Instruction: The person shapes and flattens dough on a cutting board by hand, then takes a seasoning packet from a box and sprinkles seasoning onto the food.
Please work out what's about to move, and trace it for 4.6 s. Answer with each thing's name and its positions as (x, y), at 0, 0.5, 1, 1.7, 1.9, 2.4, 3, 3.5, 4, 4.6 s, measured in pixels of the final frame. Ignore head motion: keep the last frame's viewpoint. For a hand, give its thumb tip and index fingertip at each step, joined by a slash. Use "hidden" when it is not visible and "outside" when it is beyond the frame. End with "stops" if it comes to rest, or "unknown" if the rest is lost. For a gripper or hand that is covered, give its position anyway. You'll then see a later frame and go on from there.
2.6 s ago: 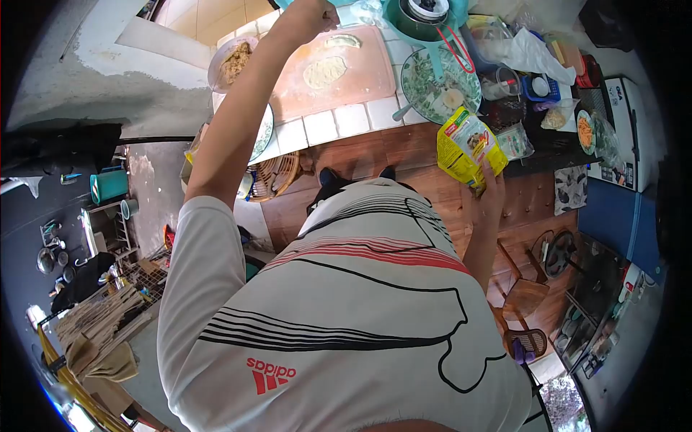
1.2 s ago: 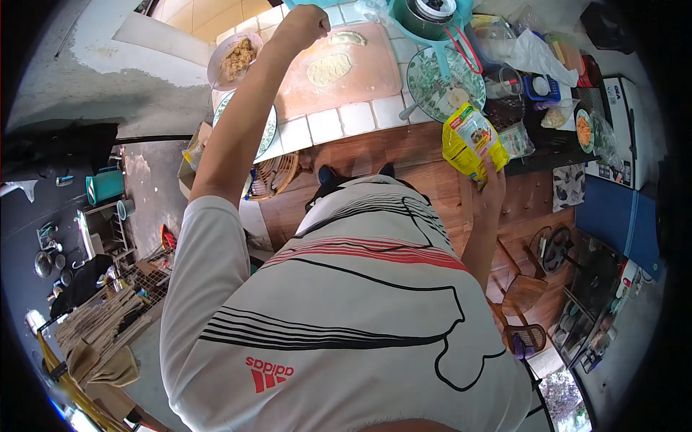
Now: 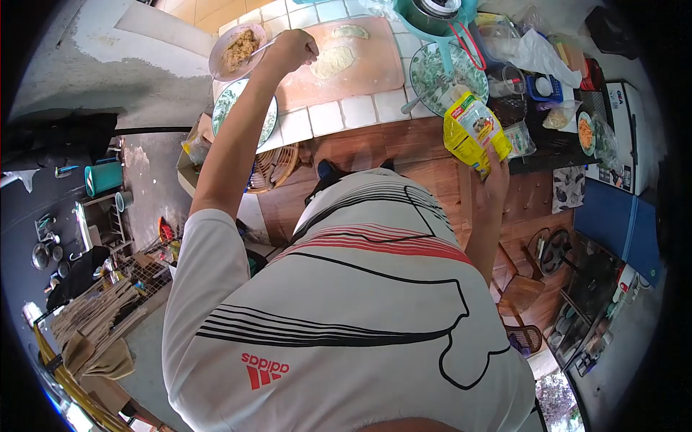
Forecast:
yellow seasoning packet: (475, 132) (474, 135) (474, 138) (478, 141) stops
left hand: (310, 54)/(314, 54) (313, 50)/(317, 52) (317, 54)/(319, 54) (346, 45)/(348, 48) (345, 44)/(348, 48) (354, 88)/(337, 59) (357, 88)/(337, 57) (358, 81)/(332, 51) unknown
right hand: (490, 146)/(492, 139) (491, 149)/(491, 144) (491, 151)/(491, 146) (493, 157)/(494, 151) (493, 158)/(492, 151) (494, 159)/(494, 153) stops

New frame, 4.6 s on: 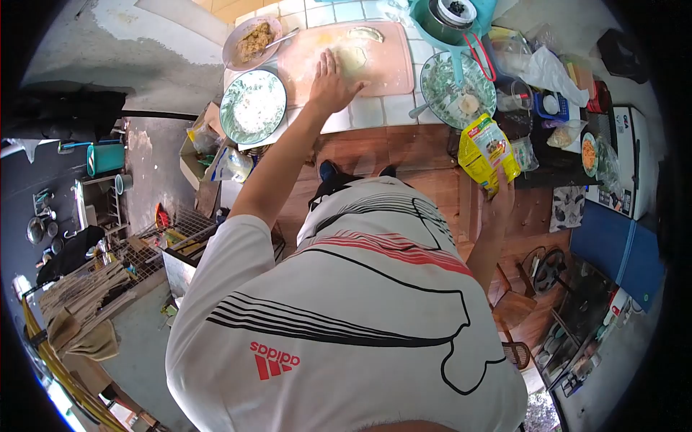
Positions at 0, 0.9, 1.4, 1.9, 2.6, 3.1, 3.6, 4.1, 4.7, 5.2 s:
yellow seasoning packet: (487, 152) (477, 148) (480, 140) (497, 113) (294, 62) (235, 74) (245, 71) (336, 78) (465, 102) (470, 96)
left hand: (364, 84)/(336, 53) (375, 99)/(354, 62) (389, 95)/(400, 92) (463, 111)/(464, 110) (271, 86)/(279, 84) (226, 100)/(229, 96) (226, 98)/(229, 97) (239, 92)/(238, 90) (345, 45)/(344, 46) (333, 50)/(330, 49)
right hand: (501, 167)/(501, 161) (494, 162)/(493, 155) (497, 158)/(498, 150) (512, 128)/(519, 122) (306, 61)/(316, 49) (240, 73)/(251, 61) (254, 70)/(262, 60) (351, 87)/(362, 79) (485, 119)/(487, 112) (490, 114)/(488, 105)

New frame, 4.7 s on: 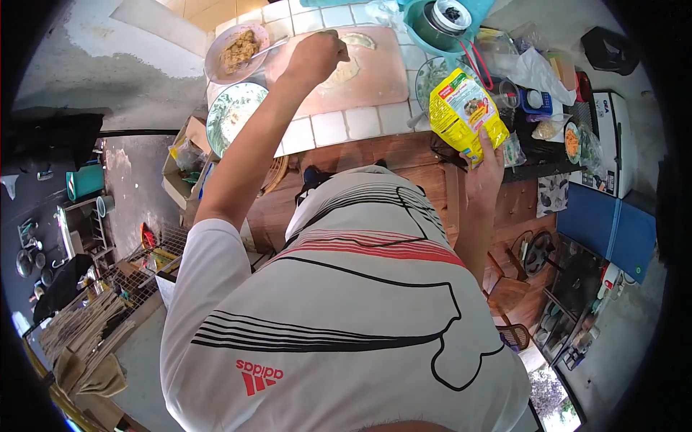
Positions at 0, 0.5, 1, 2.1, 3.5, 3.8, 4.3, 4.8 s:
yellow seasoning packet: (466, 113) (469, 107) (446, 104) (467, 115) (207, 180) (174, 200) (166, 179) (193, 166)
left hand: (342, 55)/(340, 56) (329, 61)/(326, 60) (250, 112)/(244, 96) (370, 94)/(350, 62) (151, 222)/(174, 228) (164, 215)/(173, 224) (162, 178)/(169, 182) (183, 167)/(188, 166)
right hand: (487, 131)/(487, 123) (490, 124)/(487, 115) (466, 118)/(464, 110) (486, 128)/(483, 121) (216, 160)/(211, 163) (181, 186)/(184, 191) (254, 182)/(261, 185) (265, 187)/(269, 187)

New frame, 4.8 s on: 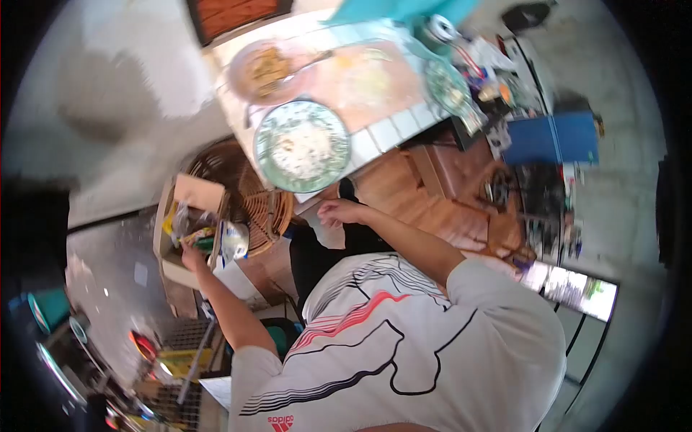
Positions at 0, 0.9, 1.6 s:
left hand: (187, 240)/(190, 238) (454, 138)/(451, 138) (449, 160)/(441, 158)
right hand: (324, 215)/(322, 216) (464, 154)/(458, 151) (443, 161)/(440, 160)

